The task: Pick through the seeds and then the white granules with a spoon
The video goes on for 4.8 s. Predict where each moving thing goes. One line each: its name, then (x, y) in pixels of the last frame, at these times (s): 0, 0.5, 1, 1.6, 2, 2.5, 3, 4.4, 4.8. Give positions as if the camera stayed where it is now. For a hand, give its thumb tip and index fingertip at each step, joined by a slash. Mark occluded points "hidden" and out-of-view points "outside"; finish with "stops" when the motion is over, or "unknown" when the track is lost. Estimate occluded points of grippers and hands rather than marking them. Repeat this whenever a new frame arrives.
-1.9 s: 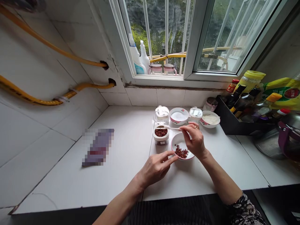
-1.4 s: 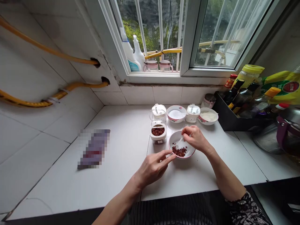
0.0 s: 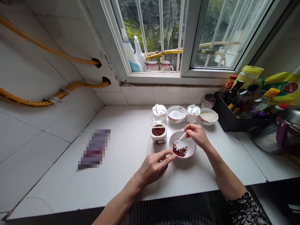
small white plastic spoon: (180, 139) (171, 126) (182, 133) (178, 140) (180, 138) (180, 138) (180, 137) (177, 143) (180, 138)
right hand: (187, 132)/(184, 132) (181, 124)/(179, 124) (190, 127)/(186, 129) (185, 133)/(182, 134) (186, 131)/(183, 133) (186, 131)/(183, 132) (186, 130)/(184, 131) (183, 135)/(180, 137) (187, 131)/(184, 132)

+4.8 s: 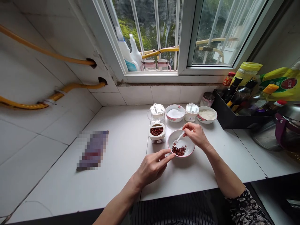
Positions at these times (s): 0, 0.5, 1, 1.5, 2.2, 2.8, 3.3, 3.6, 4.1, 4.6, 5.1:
small white plastic spoon: (179, 137) (178, 136) (164, 128) (180, 140) (181, 138) (181, 138) (177, 141) (178, 138) (166, 126) (180, 134) (176, 140)
right hand: (185, 130)/(182, 131) (184, 128)/(183, 129) (173, 129)/(169, 131) (186, 132)/(183, 136) (187, 130)/(184, 132) (187, 130)/(184, 132) (183, 132)/(181, 134) (184, 130)/(182, 131) (176, 124)/(174, 124) (187, 127)/(183, 128) (182, 133)/(178, 135)

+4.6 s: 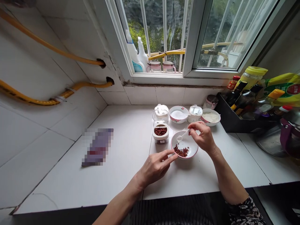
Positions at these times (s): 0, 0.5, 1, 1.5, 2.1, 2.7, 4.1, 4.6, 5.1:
small white plastic spoon: (183, 135) (179, 141) (181, 138) (180, 135) (167, 129) (184, 144) (183, 141) (182, 135) (169, 127)
right hand: (191, 128)/(186, 130) (185, 134)/(181, 136) (188, 131)/(186, 131) (187, 129)/(186, 129) (177, 130)/(171, 132) (188, 136)/(185, 140) (189, 133)/(186, 134) (188, 128)/(187, 128) (180, 129)/(174, 129)

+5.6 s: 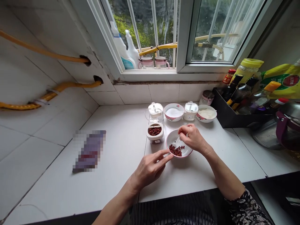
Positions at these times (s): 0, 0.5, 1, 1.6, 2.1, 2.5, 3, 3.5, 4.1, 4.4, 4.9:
small white plastic spoon: (178, 139) (179, 137) (177, 135) (166, 125) (175, 142) (178, 138) (179, 136) stops
right hand: (182, 133)/(179, 136) (185, 131)/(182, 132) (183, 127)/(182, 128) (178, 127)/(172, 128) (181, 133)/(177, 136) (185, 130)/(182, 132) (185, 129)/(183, 131) (185, 128)/(183, 128) (186, 128)/(184, 128) stops

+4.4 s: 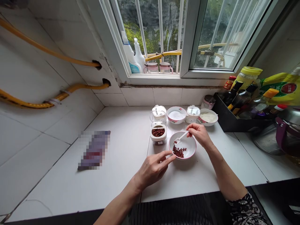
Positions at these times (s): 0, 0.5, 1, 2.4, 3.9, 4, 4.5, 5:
small white plastic spoon: (181, 137) (181, 137) (182, 137) (177, 130) (169, 126) (166, 128) (182, 134) (180, 140)
right hand: (189, 130)/(187, 131) (190, 131)/(187, 131) (190, 131)/(187, 131) (187, 127)/(183, 129) (177, 126)/(175, 125) (174, 128)/(170, 129) (188, 129)/(186, 131) (186, 133)/(183, 135)

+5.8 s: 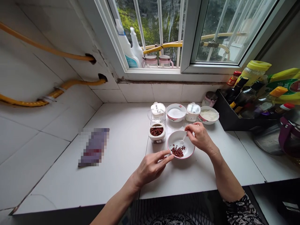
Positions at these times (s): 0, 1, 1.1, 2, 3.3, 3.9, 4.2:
small white plastic spoon: (184, 138) (180, 137) (178, 132) (181, 136) (169, 124) (182, 136) (178, 141)
right hand: (188, 131)/(184, 133) (185, 128)/(185, 129) (184, 124)/(184, 125) (187, 131)/(185, 134) (179, 122)/(178, 122) (189, 130)/(186, 132) (182, 134)/(180, 137)

